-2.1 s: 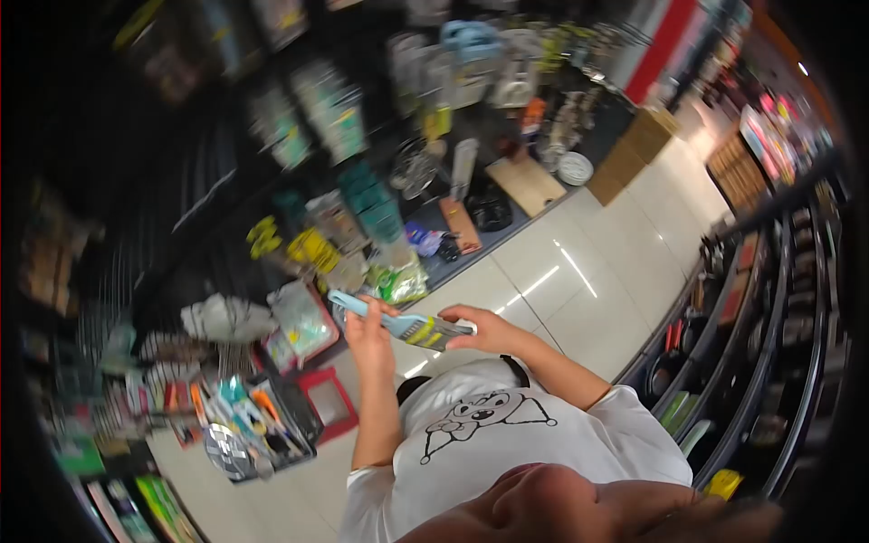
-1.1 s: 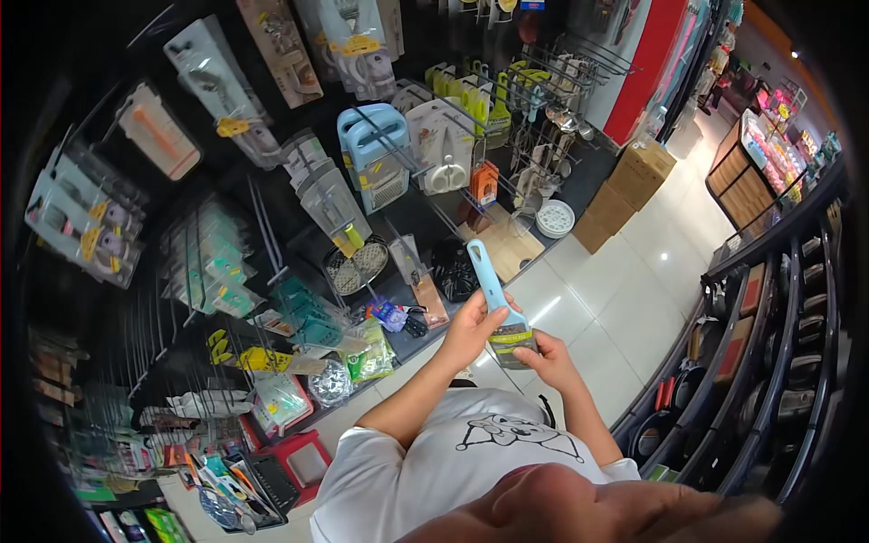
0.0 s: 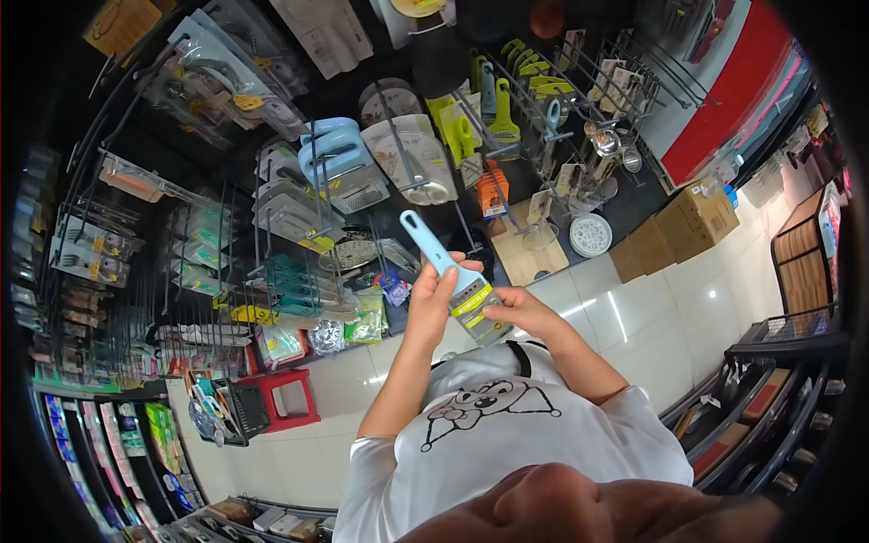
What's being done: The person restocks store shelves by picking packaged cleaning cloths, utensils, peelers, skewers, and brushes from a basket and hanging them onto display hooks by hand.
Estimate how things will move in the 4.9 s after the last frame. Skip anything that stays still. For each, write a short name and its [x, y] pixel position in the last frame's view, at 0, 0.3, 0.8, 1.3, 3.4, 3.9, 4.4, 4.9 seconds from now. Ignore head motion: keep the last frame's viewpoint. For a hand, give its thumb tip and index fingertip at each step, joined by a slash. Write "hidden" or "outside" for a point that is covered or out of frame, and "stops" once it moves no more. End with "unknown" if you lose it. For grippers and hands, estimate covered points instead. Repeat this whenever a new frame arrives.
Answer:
light-blue handled grater with yellow label: [456, 277] [520, 251] [543, 206] [533, 182] hidden hidden hidden hidden
left hand: [455, 268]/[462, 258] [528, 257]/[532, 246] [481, 268]/[478, 252] [420, 313]/[420, 305] [244, 444]/[245, 439] [223, 432]/[222, 430] [214, 412]/[204, 412] [208, 416]/[203, 417]
right hand: [485, 313]/[474, 305] [531, 255]/[528, 228] [540, 183]/[531, 188] [534, 150]/[523, 162] [360, 376]/[364, 377] [302, 355]/[306, 356] [312, 405]/[318, 404] [302, 406]/[307, 406]

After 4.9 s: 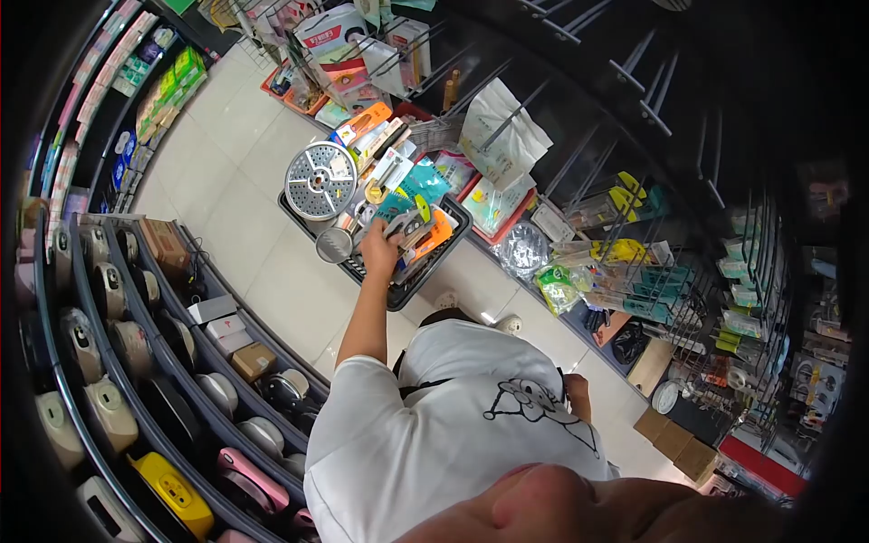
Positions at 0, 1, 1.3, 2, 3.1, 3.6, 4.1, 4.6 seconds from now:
black spatula on white and yellow card: [402, 225] [575, 344] [624, 439] [640, 497] [763, 473] [786, 471] [796, 457] [804, 438]
left hand: [400, 239]/[386, 229] [589, 352]/[593, 335] [633, 455]/[639, 440] [660, 492]/[657, 487] [763, 481]/[766, 475] unknown
right hand: [565, 376]/[564, 378] [571, 363]/[568, 357] [614, 451]/[611, 441] [635, 507]/[632, 500] [757, 480]/[760, 472] [779, 476]/[784, 466] [791, 461]/[794, 452] [799, 445]/[801, 437]

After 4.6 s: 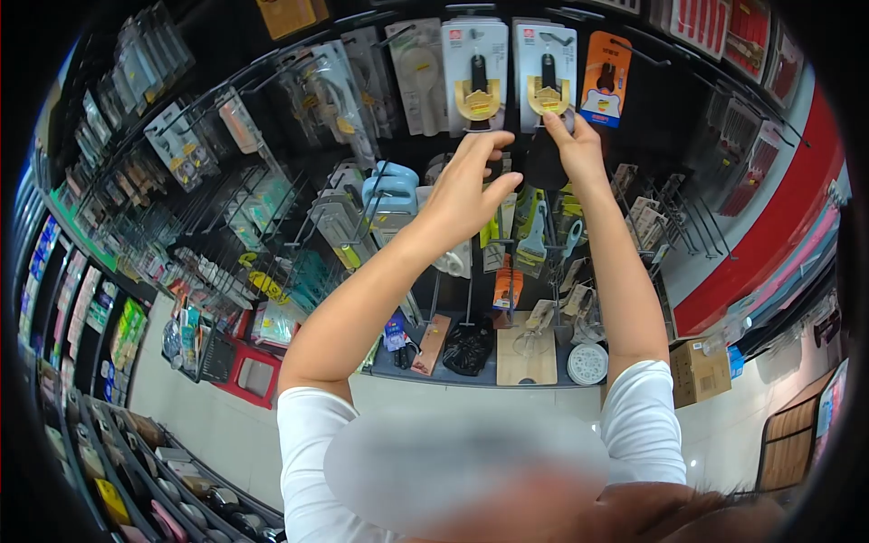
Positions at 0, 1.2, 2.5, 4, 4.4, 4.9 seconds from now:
teal and clear utensil packet: hidden hidden [178, 332] [192, 310] [191, 300] [161, 258]
left hand: [515, 174]/[506, 135] [312, 521]/[312, 521] [181, 360]/[180, 364] [162, 292]/[166, 290] [159, 279]/[163, 275] [132, 264]/[135, 257]
right hand: [547, 113]/[548, 109] [396, 393]/[399, 399] [291, 360]/[293, 362] [170, 307]/[174, 306] [170, 303]/[173, 302] [145, 280]/[147, 271]

